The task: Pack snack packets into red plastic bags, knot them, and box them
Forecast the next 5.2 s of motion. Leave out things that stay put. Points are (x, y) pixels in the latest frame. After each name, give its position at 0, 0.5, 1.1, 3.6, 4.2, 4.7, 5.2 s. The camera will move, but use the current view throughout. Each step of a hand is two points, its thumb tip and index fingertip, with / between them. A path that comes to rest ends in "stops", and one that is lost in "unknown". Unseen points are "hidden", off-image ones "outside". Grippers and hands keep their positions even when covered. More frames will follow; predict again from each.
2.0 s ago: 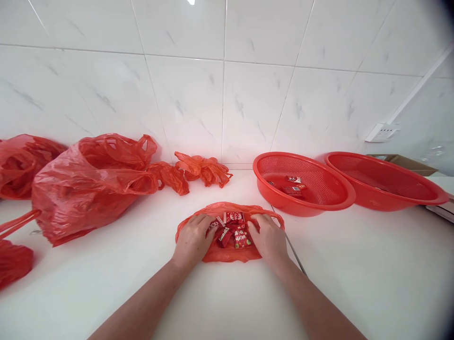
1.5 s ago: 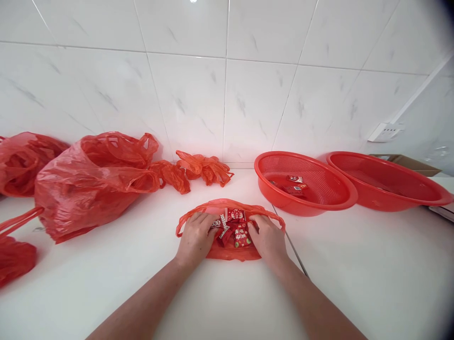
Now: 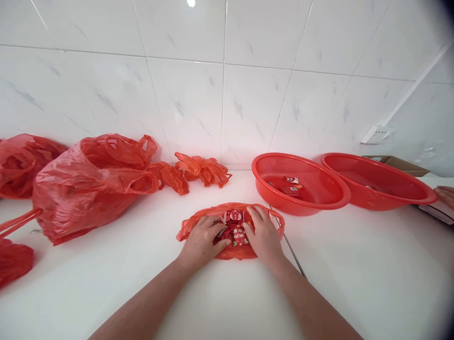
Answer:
red plastic bag: (231, 230) (230, 227) (233, 249) (224, 221) (226, 234) (224, 239) (233, 242)
bunch of red snack packets: (233, 229) (232, 228) (232, 245) hidden hidden hidden hidden
left hand: (227, 240)/(228, 229) (222, 234)/(217, 236) (193, 260)/(195, 265) (211, 205)/(218, 206) (214, 208)/(220, 208) (216, 213)/(214, 218) (234, 228)/(221, 199)
right hand: (246, 222)/(246, 207) (248, 226)/(246, 215) (277, 284)/(270, 289) (241, 199)/(234, 202) (240, 204)/(235, 200) (228, 215)/(220, 204) (227, 208)/(229, 214)

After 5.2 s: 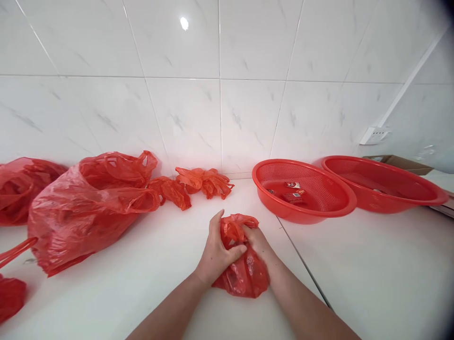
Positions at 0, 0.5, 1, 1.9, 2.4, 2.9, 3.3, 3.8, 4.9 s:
red plastic bag: (243, 262) (236, 263) (236, 265) (240, 253) (236, 236) (146, 271) (47, 309) outside outside
red plastic bag: (172, 191) (172, 191) (172, 191) (172, 191) (172, 191) (172, 191) (172, 191) (172, 191) (227, 221)
left hand: (243, 246)/(226, 213) (227, 229)/(228, 230) (222, 228)/(221, 224) (213, 224)/(215, 226) (205, 219)/(199, 209) unknown
right hand: (234, 223)/(236, 229) (249, 217)/(235, 225) (234, 239)/(231, 222) (259, 219)/(259, 215) (257, 219)/(253, 218) (241, 227)/(238, 223) (240, 230)/(236, 227) (240, 230)/(236, 229) (254, 219)/(256, 215)

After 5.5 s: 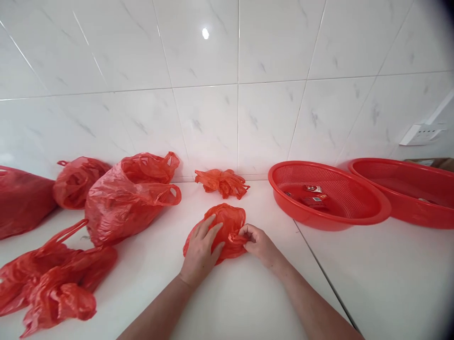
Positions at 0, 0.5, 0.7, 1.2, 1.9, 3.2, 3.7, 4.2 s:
red plastic bag: (219, 232) (221, 230) (224, 230) (230, 241) (237, 239) (239, 235) (242, 235) (239, 237)
left hand: (219, 241)/(221, 225) (212, 239)/(215, 234) (204, 239)/(209, 238) unknown
right hand: (246, 246)/(241, 238) (257, 227)/(257, 230) (264, 218)/(259, 226) (242, 243)/(235, 240) (260, 223)/(260, 228) (241, 232)/(243, 239) unknown

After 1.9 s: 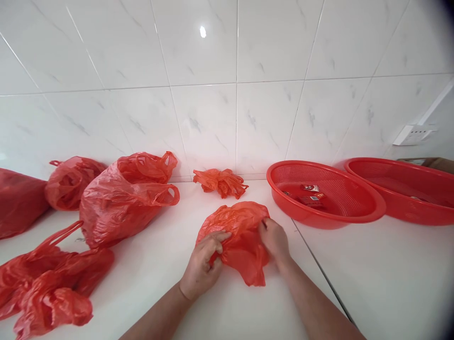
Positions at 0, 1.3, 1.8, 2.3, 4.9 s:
red plastic colander basket: (324, 195) (324, 195) (324, 195) (324, 195) (360, 234)
left hand: (212, 256)/(218, 257) (239, 284)/(242, 270) (195, 223)/(192, 226) (220, 233)/(231, 217) unknown
right hand: (259, 223)/(259, 227) (241, 232)/(243, 239) unknown

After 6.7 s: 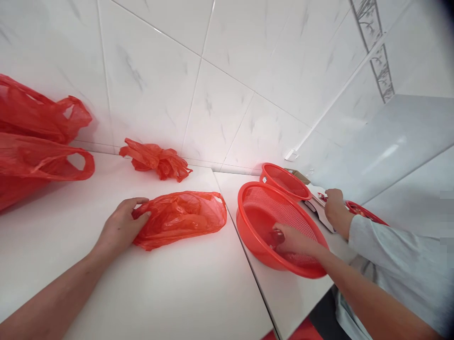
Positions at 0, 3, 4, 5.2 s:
red plastic bag: (180, 217) (181, 217) (174, 219) (186, 208)
bunch of red snack packets: (276, 239) (174, 222) (174, 222) (180, 212)
left hand: (150, 211)/(149, 202) (139, 209)/(142, 200) (142, 207)/(141, 199) (165, 224)/(182, 213)
right hand: (279, 249)/(278, 239) (264, 212)/(263, 208) (198, 198)/(195, 195) (231, 193)/(230, 194)

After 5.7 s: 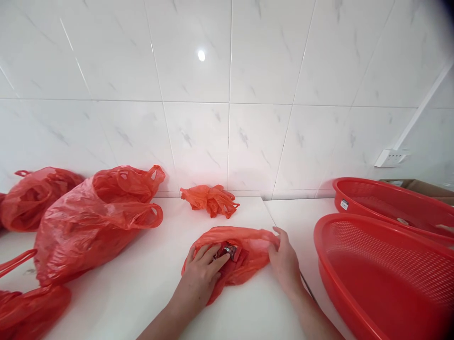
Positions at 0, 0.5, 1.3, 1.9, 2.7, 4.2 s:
red plastic bag: (231, 255) (229, 254) (231, 255) (229, 254) (229, 252) (210, 287)
left hand: (212, 268)/(228, 257) (215, 271)/(218, 243) (217, 267)/(224, 254) (209, 262)/(222, 251) (197, 263)/(204, 246) (155, 288)/(164, 247)
right hand: (272, 242)/(273, 227) (242, 251)/(237, 243) (247, 253)/(244, 242) (245, 252)/(247, 246) (255, 246)/(253, 247) (295, 269)/(268, 225)

